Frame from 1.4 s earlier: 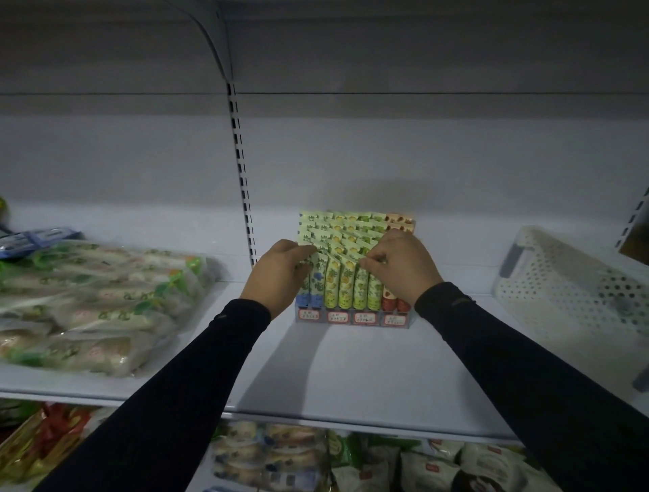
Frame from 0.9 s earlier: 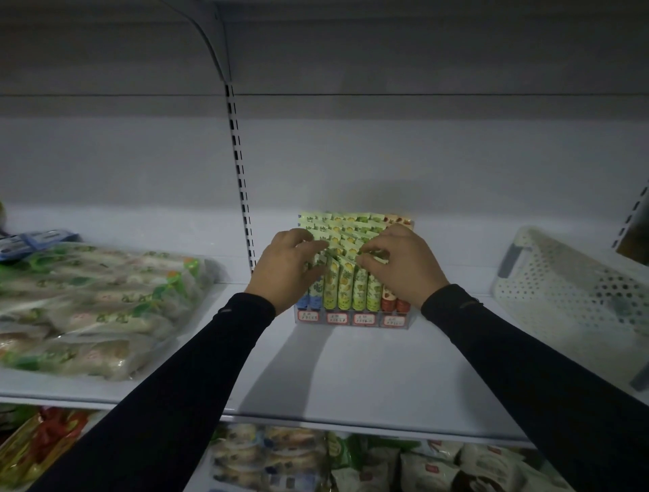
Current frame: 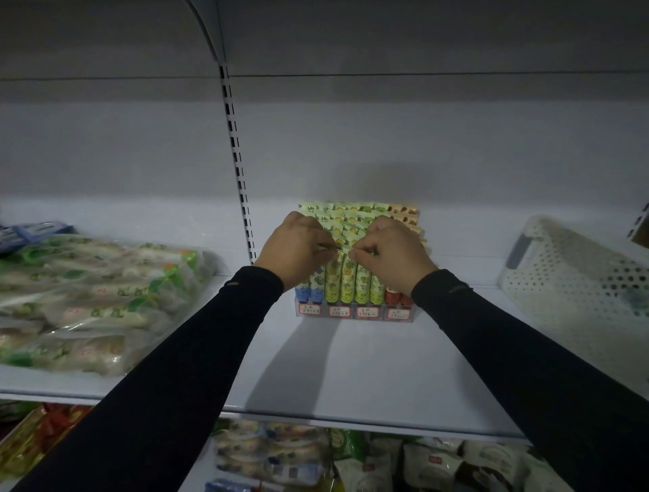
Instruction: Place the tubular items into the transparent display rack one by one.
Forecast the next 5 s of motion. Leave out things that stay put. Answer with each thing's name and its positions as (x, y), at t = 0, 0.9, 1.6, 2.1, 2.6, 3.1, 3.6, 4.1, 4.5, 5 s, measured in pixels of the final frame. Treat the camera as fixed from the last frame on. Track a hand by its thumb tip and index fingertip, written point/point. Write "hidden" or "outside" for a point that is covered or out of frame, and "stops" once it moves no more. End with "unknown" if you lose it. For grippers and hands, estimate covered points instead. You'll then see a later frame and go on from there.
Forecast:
orange patterned tube with red cap: (407, 299) (407, 299) (407, 299) (407, 299) (407, 299) (407, 299) (421, 282) stops
left hand: (335, 251)/(332, 248) (334, 247)/(327, 250) (367, 249)/(368, 245) (366, 247)/(369, 252) (367, 246)/(368, 255) (363, 243)/(360, 236) (391, 250)/(390, 246) (393, 246)/(390, 260) (393, 241)/(393, 254) (397, 241)/(398, 247)
right hand: (347, 248)/(349, 254) (351, 246)/(352, 237) (384, 249)/(386, 253) (383, 249)/(388, 259) (384, 249)/(386, 257) (397, 234)/(394, 239) (420, 251)/(417, 247) (423, 247)/(422, 254) (423, 248)/(426, 264) (419, 247)/(418, 256)

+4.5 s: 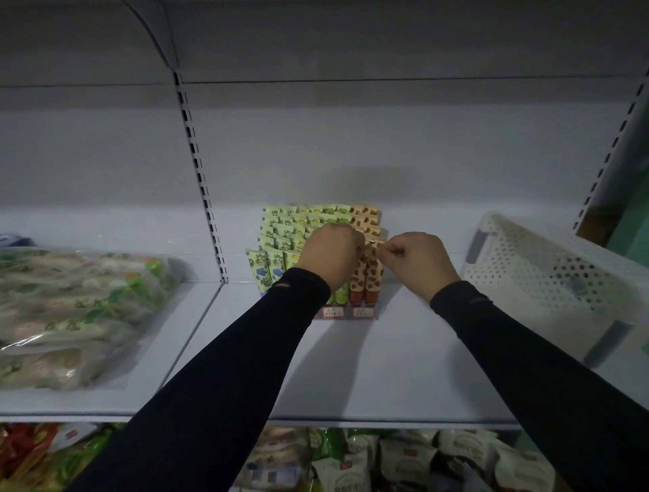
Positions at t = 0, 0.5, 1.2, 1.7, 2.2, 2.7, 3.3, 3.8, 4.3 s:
orange patterned tube with red cap: (373, 276) (374, 276) (366, 291) stops
pale green tube with blue cap: (261, 271) (261, 271) (261, 271) (261, 271) (250, 281) (245, 279) (237, 291) stops
left hand: (352, 241)/(353, 254) (356, 241)/(358, 247) (322, 227)/(320, 224) (247, 246)/(250, 239) (253, 248)/(262, 247) (255, 245)/(264, 249) (257, 246)/(262, 236) (255, 243)/(260, 229) (292, 250)/(298, 250)
right hand: (381, 247)/(386, 262) (377, 246)/(378, 255) (367, 233)/(367, 239) (287, 242)/(291, 243) (279, 246)/(282, 253) (282, 245)/(286, 256) (281, 234)/(283, 241) (302, 240)/(304, 243) (312, 247)/(315, 250)

